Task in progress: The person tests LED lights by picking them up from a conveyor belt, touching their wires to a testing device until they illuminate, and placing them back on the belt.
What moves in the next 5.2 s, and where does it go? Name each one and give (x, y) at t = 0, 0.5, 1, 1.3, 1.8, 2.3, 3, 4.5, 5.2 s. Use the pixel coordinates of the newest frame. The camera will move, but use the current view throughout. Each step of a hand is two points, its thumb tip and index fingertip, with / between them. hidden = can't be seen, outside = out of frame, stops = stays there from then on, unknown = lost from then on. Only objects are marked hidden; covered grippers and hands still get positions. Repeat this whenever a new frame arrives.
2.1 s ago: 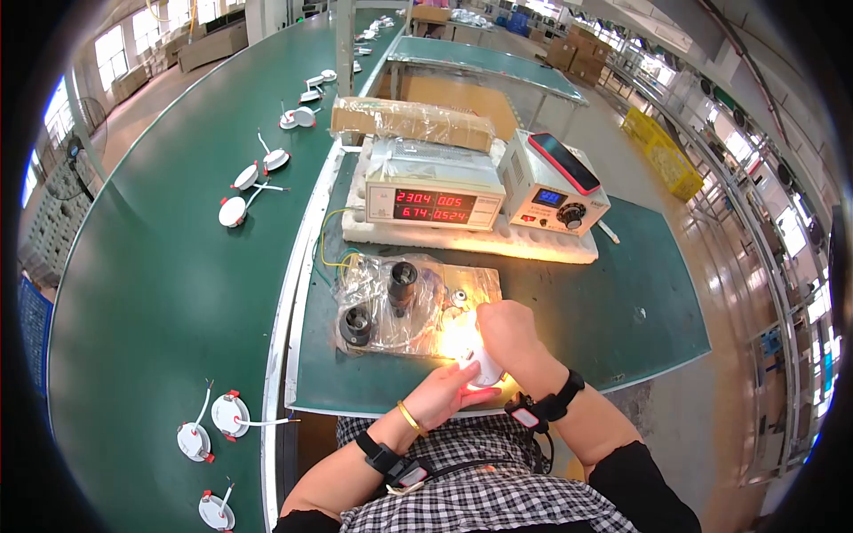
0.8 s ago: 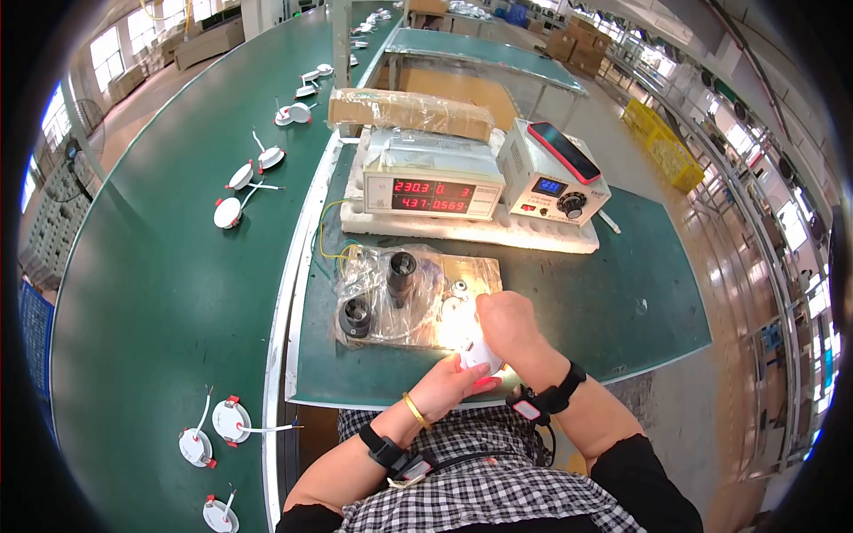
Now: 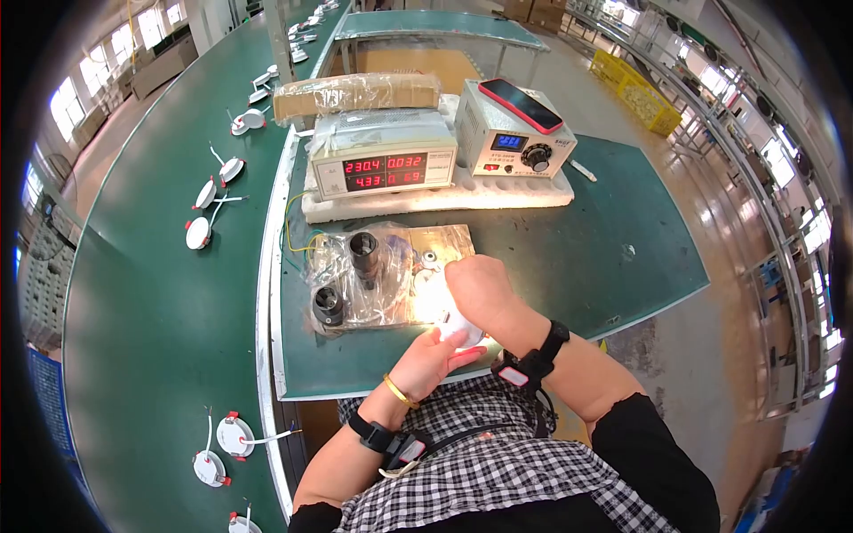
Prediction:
white round LED downlight with red clips: (461, 329) (462, 329) (264, 350) (244, 368) (210, 401) (176, 435) stops
white round LED downlight with red clips: (199, 233) (199, 233) (199, 233) (199, 233) (205, 263) (448, 365) (489, 371) (470, 324) (468, 324)
left hand: (456, 325)/(476, 325) (467, 338)/(477, 327) (275, 365)/(277, 350) (190, 293)/(180, 289) (192, 258)/(189, 262) (399, 347)/(408, 347) (407, 292)/(412, 277) (467, 330)/(482, 321) (466, 329)/(482, 326)
right hand: (460, 284)/(459, 284) (458, 285)/(459, 285) (454, 292)/(452, 277) (471, 291)/(469, 282) (436, 297)/(428, 289) (434, 292)/(415, 294) (463, 306)/(452, 303) (456, 274)/(460, 279) (457, 274)/(460, 279)

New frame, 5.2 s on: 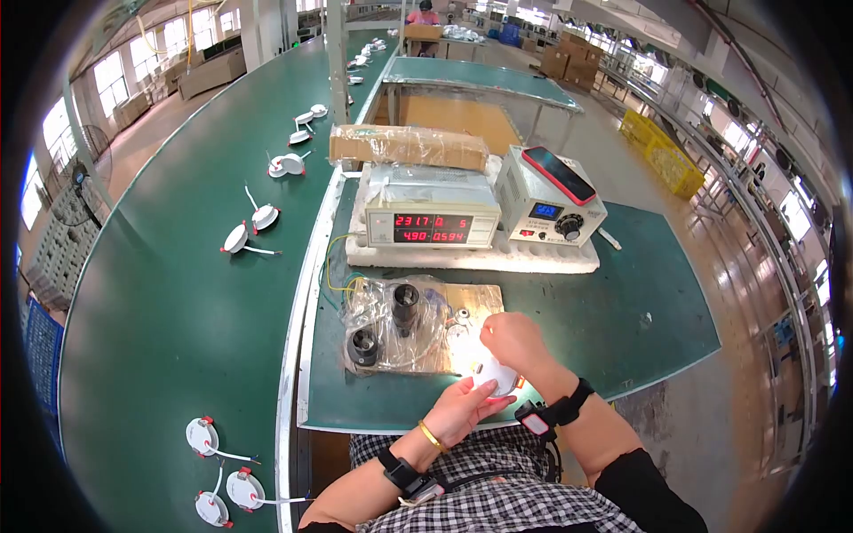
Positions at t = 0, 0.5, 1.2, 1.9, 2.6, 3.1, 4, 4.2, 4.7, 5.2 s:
white round LED downlight with red clips: (494, 377) (497, 374) (500, 376) (308, 392) (258, 415) (228, 428) stops
white round LED downlight with red clips: (236, 239) (236, 239) (236, 239) (236, 239) (232, 246) (455, 434) (492, 374) (500, 374) (488, 376) (486, 377)
left hand: (491, 382)/(506, 380) (498, 387)/(507, 378) (477, 369)/(506, 379) (302, 385)/(311, 384) (257, 257)/(256, 257) (403, 354)/(407, 347) (490, 398)/(479, 371) (494, 392)/(489, 375) (493, 391)/(498, 377) (482, 379)/(498, 379)
right hand: (488, 331)/(490, 336) (488, 331)/(491, 336) (488, 332)/(492, 338) (484, 340)/(477, 337) (492, 343)/(487, 338) (413, 383)/(399, 374) (519, 324)/(507, 313) (522, 316)/(513, 310) (491, 333)/(493, 338) (486, 331)/(492, 336)

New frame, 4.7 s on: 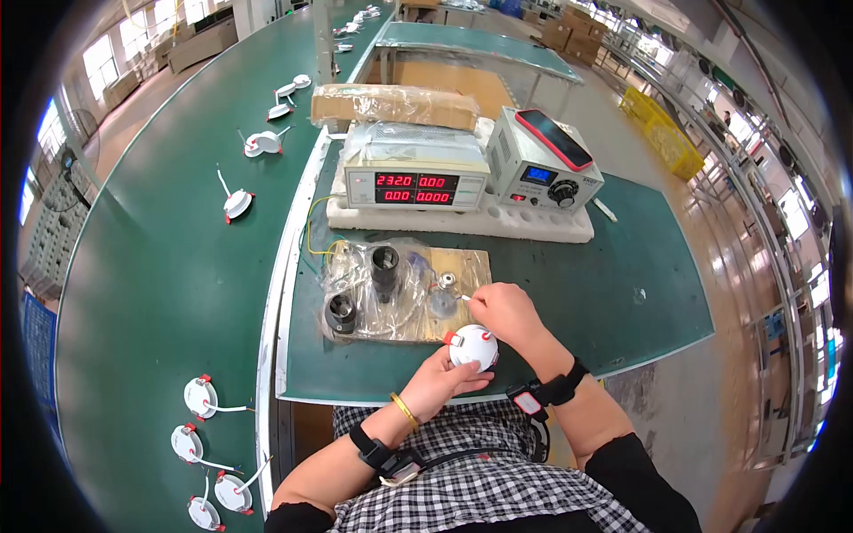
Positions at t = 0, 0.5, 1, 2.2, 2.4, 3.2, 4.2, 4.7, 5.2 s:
white round LED downlight with red clips: (472, 348) (469, 349) (470, 350) (476, 351) (478, 350) (191, 372) stops
white round LED downlight with red clips: (237, 204) (237, 204) (237, 204) (237, 204) (237, 204) (237, 204) (469, 391) (515, 393) (490, 396)
left hand: (477, 365)/(483, 349) (465, 351)/(483, 351) (475, 357)/(481, 348) (458, 340)/(485, 350) (455, 338)/(485, 347) (205, 281)/(192, 279) (449, 408)/(471, 368) (459, 377)/(457, 363) (452, 324)/(457, 319)
right hand: (476, 301)/(479, 307) (472, 299)/(478, 305) (469, 300)/(477, 307) (471, 306)/(477, 307) (471, 306)/(476, 306) (493, 301)/(483, 308) (456, 318)/(440, 305) (480, 341)/(472, 340) (483, 339)/(472, 341)

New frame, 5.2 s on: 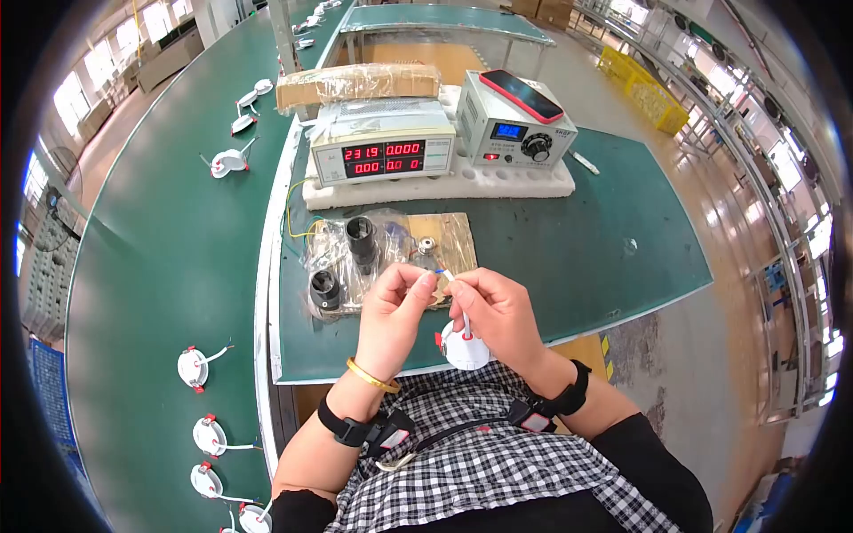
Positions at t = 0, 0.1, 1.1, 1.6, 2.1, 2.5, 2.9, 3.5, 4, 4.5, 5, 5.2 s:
white round LED downlight with red clips: (465, 345) (461, 340) (453, 310) (450, 313) (447, 310) (447, 311) (448, 312) (448, 314) (456, 312) (449, 307) (419, 287) (424, 289)
left hand: (425, 279)/(431, 275) (416, 291)/(421, 274) (463, 327)/(462, 311) (440, 311)/(462, 314) (452, 317)/(462, 311) (459, 323)/(464, 314) (457, 322)/(466, 316) (454, 321)/(469, 319) (435, 301)/(468, 312) (451, 324)/(459, 304) (409, 310)/(427, 281) (414, 314)/(427, 287)
right hand: (457, 290)/(447, 295) (472, 274)/(459, 276) (451, 261)/(459, 264) (447, 260)/(455, 260) (444, 259)/(453, 261) (445, 260)/(453, 262) (445, 261)/(453, 261) (446, 264)/(451, 262) (451, 259)/(452, 262) (441, 263)/(443, 245) (434, 325)/(437, 254) (434, 324)/(439, 256)

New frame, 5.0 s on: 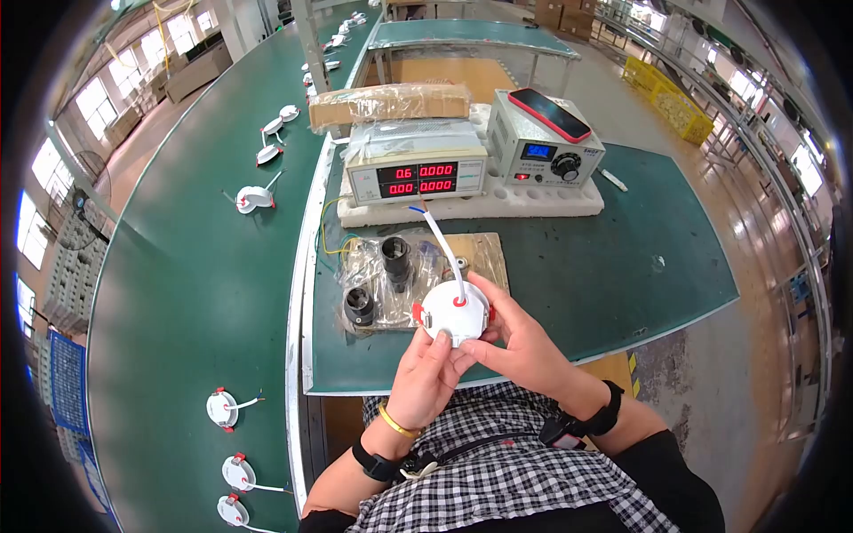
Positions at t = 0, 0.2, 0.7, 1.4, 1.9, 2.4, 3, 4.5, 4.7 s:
white round LED downlight with red clips: (454, 313) (457, 315) (331, 323) hidden hidden (228, 395) stops
white round LED downlight with red clips: (247, 200) (247, 200) (247, 200) (236, 197) (240, 288) (470, 372) (478, 338) stops
left hand: (443, 332)/(461, 304) (448, 336)/(461, 310) (318, 339)/(325, 322) (217, 194)/(215, 194) (219, 221)/(219, 226) (445, 251)/(447, 257) (466, 356)/(467, 332) (471, 340)/(485, 336) (472, 342)/(485, 338)
right hand: (467, 347)/(471, 278) (467, 346)/(473, 279) (467, 335)/(469, 279) (498, 289)/(495, 263) (394, 279)/(377, 257) (465, 287)/(451, 284) (503, 285)/(497, 276) (475, 279)/(483, 286) unknown

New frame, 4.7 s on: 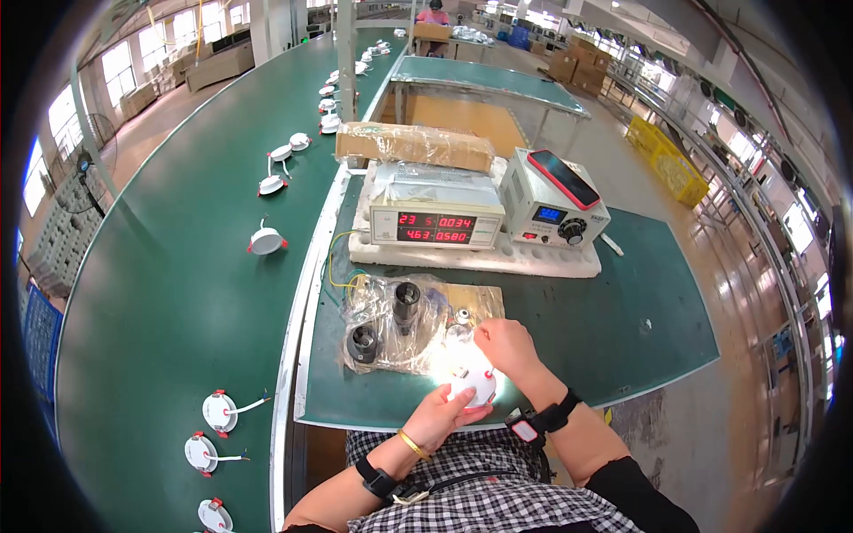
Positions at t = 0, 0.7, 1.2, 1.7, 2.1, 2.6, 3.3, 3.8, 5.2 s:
white round LED downlight with red clips: (473, 384) (473, 384) (478, 385) (478, 383) (478, 382) (477, 387) (462, 377) (458, 382) (200, 378)
white round LED downlight with red clips: (265, 241) (265, 241) (265, 241) (265, 241) (265, 241) (265, 241) (265, 241) (265, 241) (273, 269)
left hand: (471, 391)/(481, 387) (476, 396)/(483, 390) (463, 382)/(483, 385) (473, 389)/(484, 389) (472, 387)/(484, 389) (457, 381)/(478, 386) (461, 400)/(457, 366) (429, 385)/(458, 372) (260, 291)/(265, 265)

